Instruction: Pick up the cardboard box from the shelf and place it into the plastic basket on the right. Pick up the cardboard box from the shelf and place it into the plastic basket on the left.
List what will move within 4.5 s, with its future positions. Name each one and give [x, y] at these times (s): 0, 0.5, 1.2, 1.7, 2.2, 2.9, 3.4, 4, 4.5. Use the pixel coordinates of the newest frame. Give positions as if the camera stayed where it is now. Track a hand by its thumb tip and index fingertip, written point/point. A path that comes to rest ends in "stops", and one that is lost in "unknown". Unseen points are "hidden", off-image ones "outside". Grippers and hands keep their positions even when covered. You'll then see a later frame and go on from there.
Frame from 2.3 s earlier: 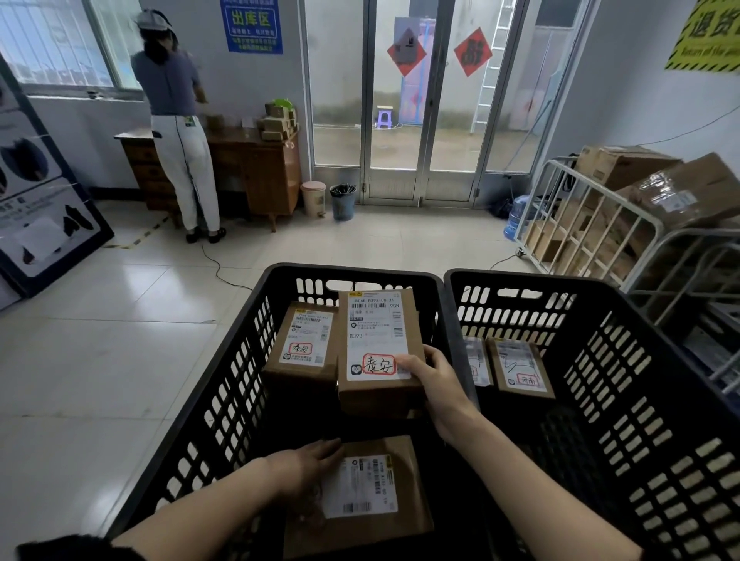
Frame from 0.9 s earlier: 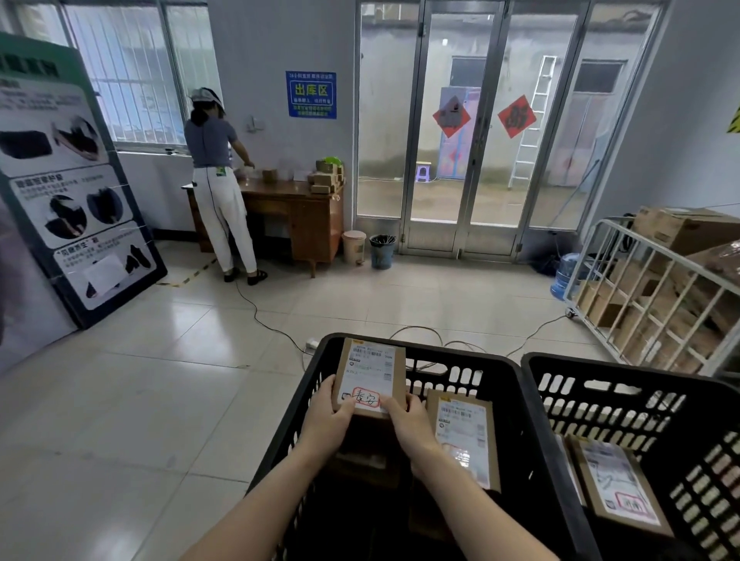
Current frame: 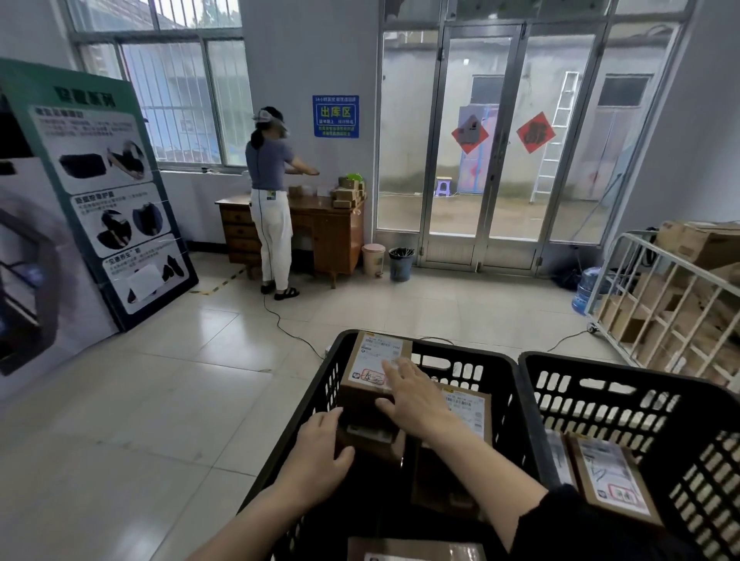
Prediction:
left hand: [353, 439]/[342, 398] [415, 482]/[399, 424] outside/[557, 535] unknown
right hand: [375, 395]/[383, 353] [466, 460]/[475, 402] outside unknown

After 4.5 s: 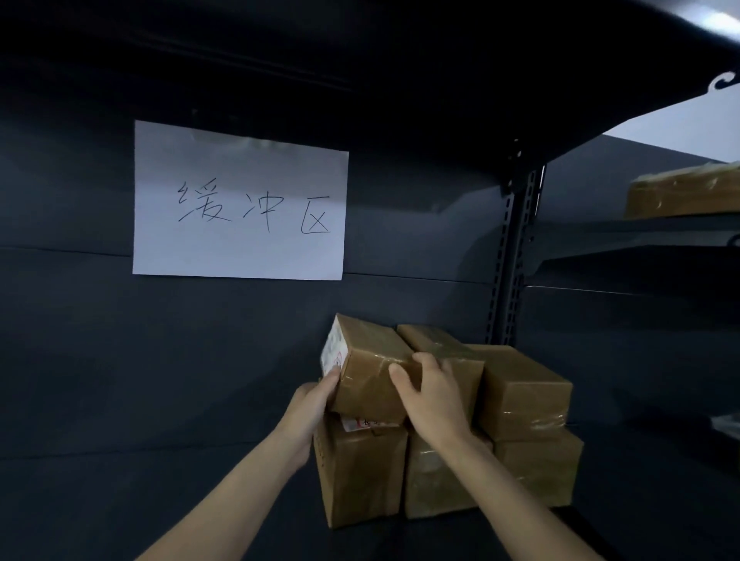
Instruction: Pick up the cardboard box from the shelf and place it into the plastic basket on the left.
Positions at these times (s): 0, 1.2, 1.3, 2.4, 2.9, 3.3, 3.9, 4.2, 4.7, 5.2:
small cardboard box with blue-topped label: [368, 370] [179, 466] [179, 466] [179, 466] [179, 466] [188, 465] [119, 473] outside hidden hidden
larger taped cardboard box with blue-topped label: [361, 465] [361, 465] [361, 465] [304, 431] [303, 434] [281, 432] [238, 406] [131, 448] outside hidden
left hand: [342, 366]/[348, 379] [202, 452]/[155, 397] [249, 449]/[223, 393] [286, 522]/[276, 452] [173, 525]/[124, 477] [192, 519]/[178, 473] [131, 486]/[113, 469] outside unknown
right hand: [393, 359]/[411, 343] [262, 445]/[268, 401] [307, 410]/[307, 375] [319, 508]/[330, 441] [309, 502]/[318, 451] [280, 485]/[291, 443] [247, 456]/[257, 415] [139, 512]/[152, 463] outside unknown

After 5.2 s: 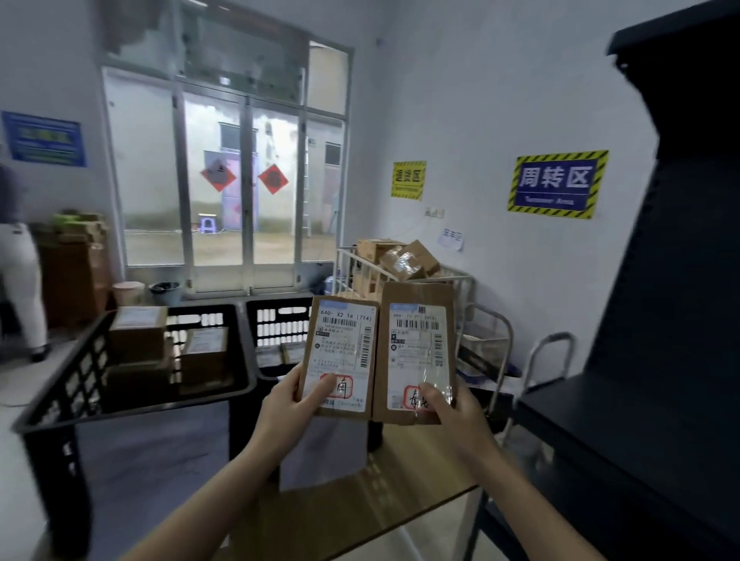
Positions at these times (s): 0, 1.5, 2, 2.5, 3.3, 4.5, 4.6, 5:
small cardboard box with blue-topped label: [341, 356] [117, 324] [86, 311] [120, 309] [132, 305] [196, 279] [216, 275] [278, 288]
larger taped cardboard box with blue-topped label: [416, 353] [179, 316] [154, 318] [196, 317] [197, 317] [185, 321] stops
left hand: [333, 377]/[333, 368] [111, 346]/[108, 340] [83, 329]/[76, 333] [126, 325]/[119, 331] [128, 321]/[124, 323] [195, 289]/[187, 290] [215, 284]/[206, 284] [278, 298]/[269, 296]
right hand: [420, 385]/[420, 369] [201, 319]/[190, 331] [170, 317]/[162, 331] [201, 309]/[198, 320] [184, 305]/[187, 298] [212, 288]/[208, 292] [230, 286]/[226, 290] [289, 299]/[286, 301]

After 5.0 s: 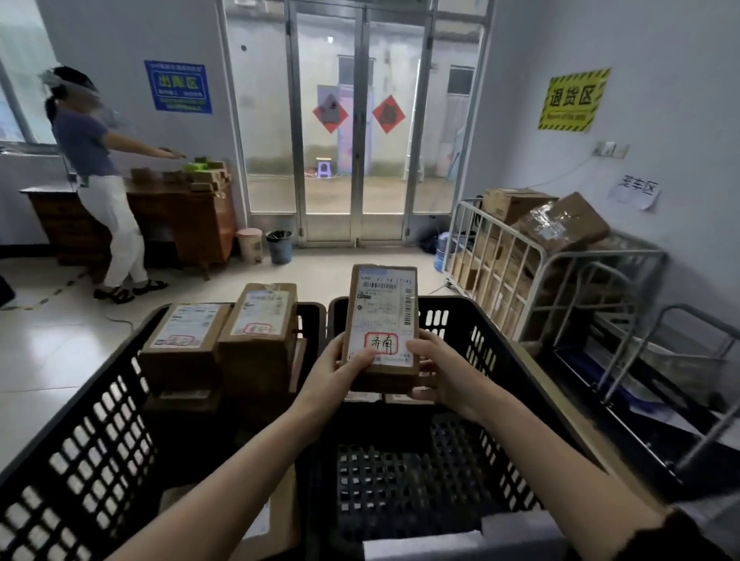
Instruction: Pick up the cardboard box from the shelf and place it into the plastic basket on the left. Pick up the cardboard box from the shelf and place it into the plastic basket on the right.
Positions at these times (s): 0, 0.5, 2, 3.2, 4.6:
small cardboard box with blue-topped label: [383, 324] [378, 415] [364, 432] [364, 432] hidden
left hand: [381, 351]/[365, 330] [326, 377]/[316, 351] [320, 381]/[313, 356] outside/[647, 537] unknown
right hand: [403, 346]/[396, 335] [395, 421]/[395, 443] [358, 423]/[359, 392] outside unknown

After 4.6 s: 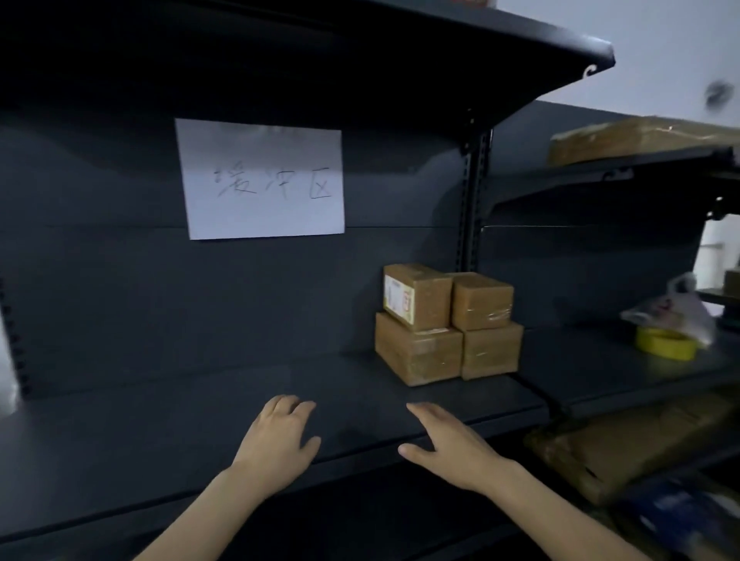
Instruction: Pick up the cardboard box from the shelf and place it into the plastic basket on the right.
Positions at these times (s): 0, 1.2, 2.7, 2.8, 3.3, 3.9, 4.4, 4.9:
cardboard box with yellow and green label: [416, 296] [432, 288] [393, 289] [389, 290] [335, 308] [273, 359] stops
cardboard box with sideways wraparound label: [482, 301] [482, 301] [477, 294] [472, 292] [396, 280] [330, 353] [334, 348] [339, 355]
left hand: [323, 424]/[316, 385] [408, 307]/[408, 320] [371, 306]/[360, 298] [368, 306]/[357, 299] [314, 323]/[305, 323] [245, 364]/[250, 373] [243, 365]/[248, 377] [249, 363]/[258, 375]
right hand: [397, 443]/[405, 396] [438, 281]/[449, 261] [455, 296]/[478, 278] [454, 291]/[473, 274] [414, 272]/[403, 285] [344, 337]/[336, 340] [318, 339]/[335, 327] [362, 341]/[352, 351]

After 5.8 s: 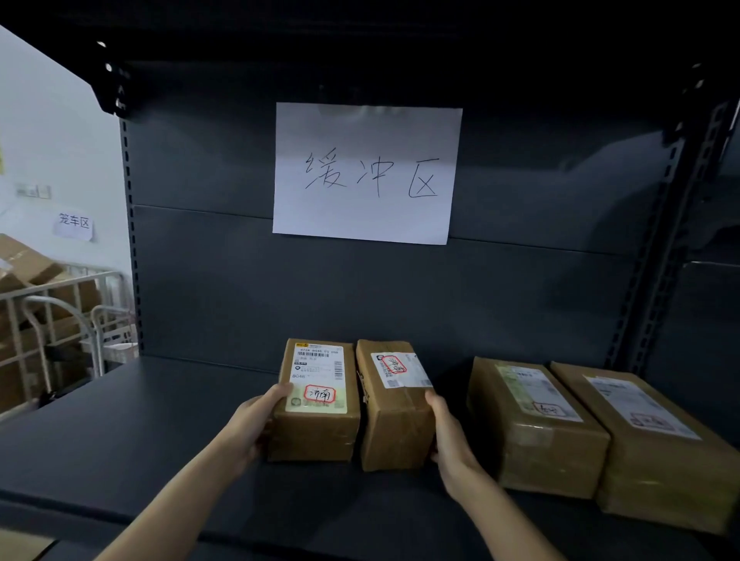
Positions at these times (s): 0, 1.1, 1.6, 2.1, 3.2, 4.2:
cardboard box with yellow and green label: [314, 397] [155, 413] outside hidden outside outside
cardboard box with sideways wraparound label: [395, 401] [276, 395] outside outside outside outside
left hand: [295, 386]/[301, 400] [104, 448]/[125, 420] outside unknown
right hand: [421, 389]/[411, 396] [303, 445]/[294, 395] outside outside outside outside

